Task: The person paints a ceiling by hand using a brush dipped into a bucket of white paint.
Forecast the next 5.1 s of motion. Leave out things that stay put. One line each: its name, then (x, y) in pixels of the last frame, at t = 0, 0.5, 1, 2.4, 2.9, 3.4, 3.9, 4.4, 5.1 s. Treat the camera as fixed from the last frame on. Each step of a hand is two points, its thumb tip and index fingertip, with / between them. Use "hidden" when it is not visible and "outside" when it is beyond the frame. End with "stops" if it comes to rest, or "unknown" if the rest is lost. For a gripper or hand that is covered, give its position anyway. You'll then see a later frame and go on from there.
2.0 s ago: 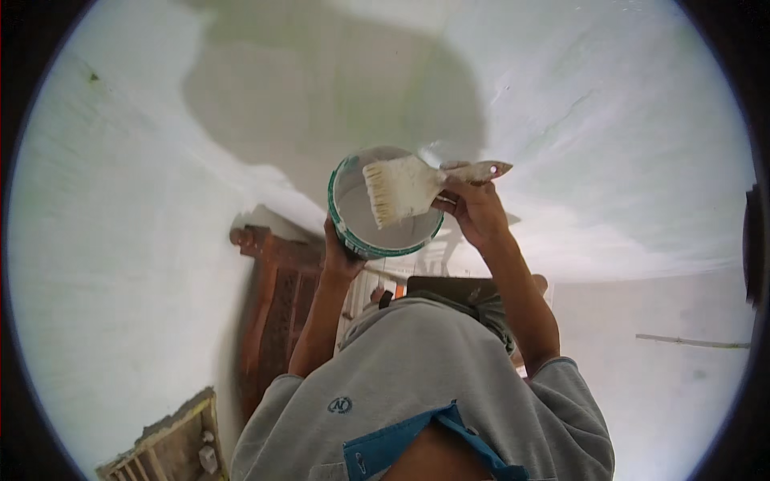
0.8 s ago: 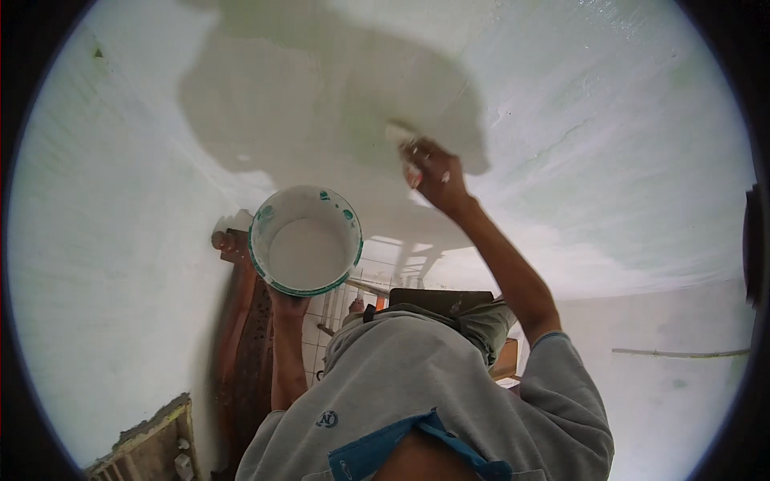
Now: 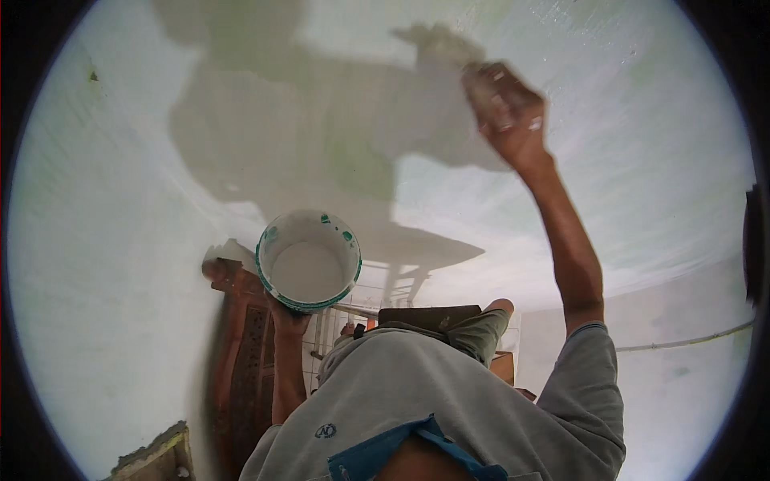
green and white paint bucket: (308, 261) (311, 262) (312, 264) hidden hidden hidden (308, 281) (301, 287) (299, 284)
wide paintbrush: (474, 75) (477, 75) (471, 78) hidden hidden (390, 175) (409, 175) (418, 172) (407, 175)
right hand: (479, 97)/(465, 78) (480, 82)/(475, 70) (490, 89)/(472, 62) unknown

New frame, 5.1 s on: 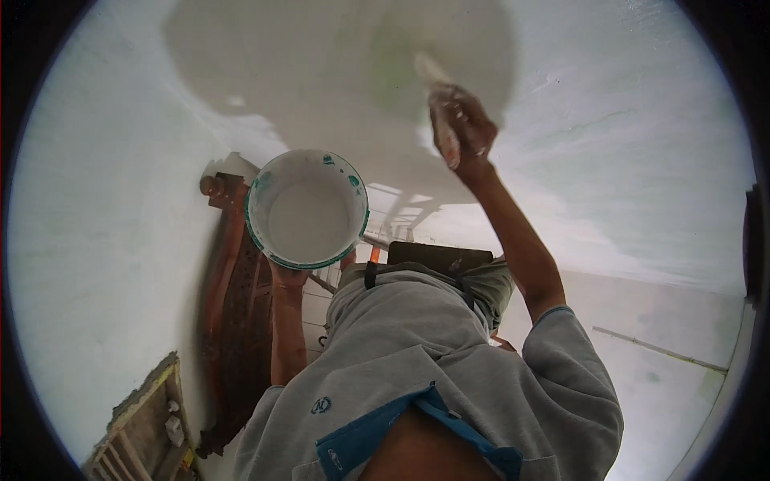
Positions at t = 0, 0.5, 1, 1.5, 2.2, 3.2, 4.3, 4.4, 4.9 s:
green and white paint bucket: (306, 209) (305, 208) (303, 206) (311, 199) (345, 188) (358, 137) (305, 139) (296, 151) (276, 181)
wide paintbrush: (439, 103) (498, 76) (401, 160) (530, 72) (345, 169) (440, 87) (420, 42) (425, 33) (419, 48)
left hand: (269, 241)/(288, 221) (265, 235)/(289, 217) (269, 235)/(281, 216) (263, 215)/(292, 198) (283, 192)/(315, 179) (285, 144)/(328, 129) (249, 168)/(283, 147) (244, 178)/(276, 158) (232, 218)/(263, 191)
right hand: (429, 119)/(428, 103) (479, 82)/(481, 68) (399, 172)/(396, 161) (517, 87)/(522, 70) (347, 185)/(351, 172) (448, 82)/(455, 71) (426, 49)/(426, 41) (435, 40)/(436, 32) (412, 68)/(406, 53)

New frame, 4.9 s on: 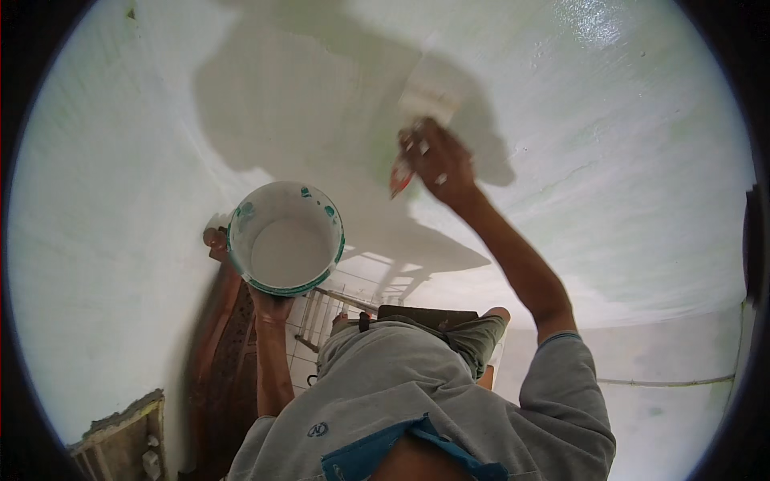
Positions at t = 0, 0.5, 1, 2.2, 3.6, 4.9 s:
green and white paint bucket: (285, 239) (278, 250) (277, 250) (282, 258) (279, 263) (274, 264)
wide paintbrush: (417, 132) (379, 186) (387, 191) (413, 118) (378, 103) (410, 161)
left hand: (243, 267)/(272, 247) (245, 275)/(266, 260) (251, 280)/(266, 264) (254, 288)/(271, 271) (249, 293)/(266, 276) (249, 292)/(266, 278)
right hand: (411, 149)/(407, 136) (379, 196)/(373, 185) (388, 203)/(382, 191) (399, 131)/(396, 117) (379, 105)/(373, 94) (410, 171)/(408, 164)

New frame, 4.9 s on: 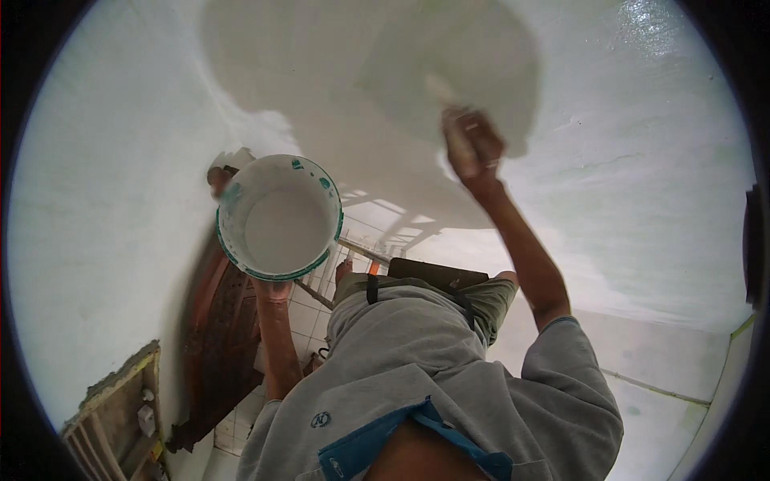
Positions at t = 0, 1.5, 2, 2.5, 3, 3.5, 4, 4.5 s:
green and white paint bucket: (279, 218) (284, 220) (289, 218) (290, 211) (294, 200) (292, 199) (282, 207) hidden
wide paintbrush: (451, 118) (358, 106) (466, 14) outside (464, 68) (653, 20) (385, 160) (590, 19)
left hand: (250, 249)/(270, 232) (254, 252)/(267, 233) (252, 245)/(273, 227) (246, 239)/(274, 218) (245, 224)/(278, 203) (245, 224)/(276, 205) (244, 239)/(263, 215) unknown
right hand: (449, 129)/(449, 121) (362, 122)/(355, 105) (461, 10)/outside outside (463, 84)/(454, 63) unknown

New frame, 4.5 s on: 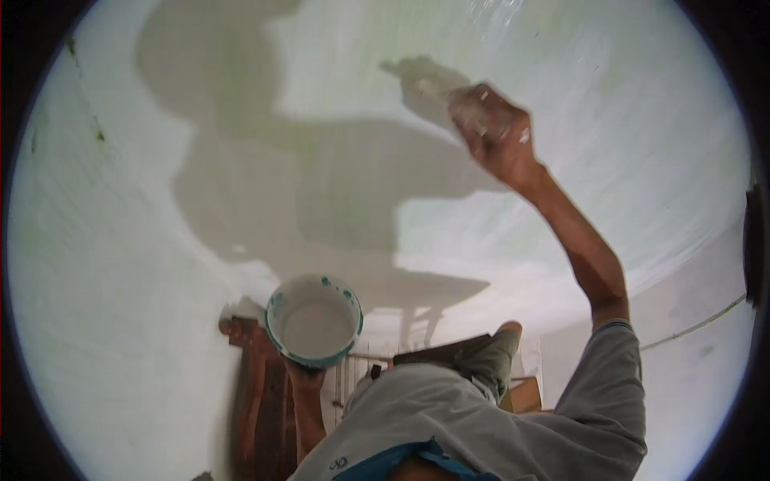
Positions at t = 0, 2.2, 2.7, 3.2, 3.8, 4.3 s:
green and white paint bucket: hidden hidden hidden (312, 320) (319, 307) (327, 307)
wide paintbrush: (457, 106) outside (442, 64) (527, 17) (340, 279) (314, 291)

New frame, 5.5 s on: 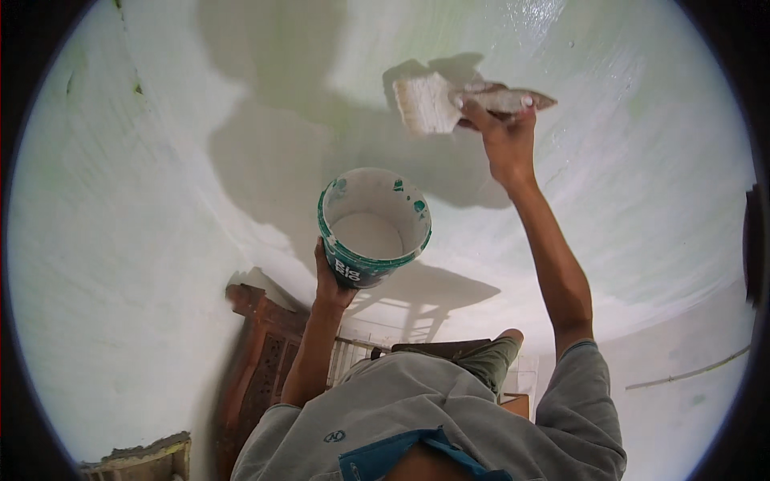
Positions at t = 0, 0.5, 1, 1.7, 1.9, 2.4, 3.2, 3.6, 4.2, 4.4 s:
green and white paint bucket: (374, 227) (346, 259) (324, 279) (322, 284) (325, 282) (324, 287) (326, 285) (322, 282) (322, 283) (323, 289)
wide paintbrush: (464, 103) (425, 114) (454, 11) outside outside hidden hidden (486, 36) (562, 79) (441, 200)
left hand: (319, 238)/(350, 226) (299, 272)/(326, 257) (283, 299)/(306, 286) (282, 312)/(302, 289) (284, 315)/(306, 287) (281, 306)/(308, 287) (287, 301)/(313, 284) (287, 301)/(314, 284) (285, 304)/(313, 289) (284, 309)/(311, 293)
right hand: (464, 101)/(469, 90) (426, 131)/(418, 111) (452, 2)/outside outside outside unknown

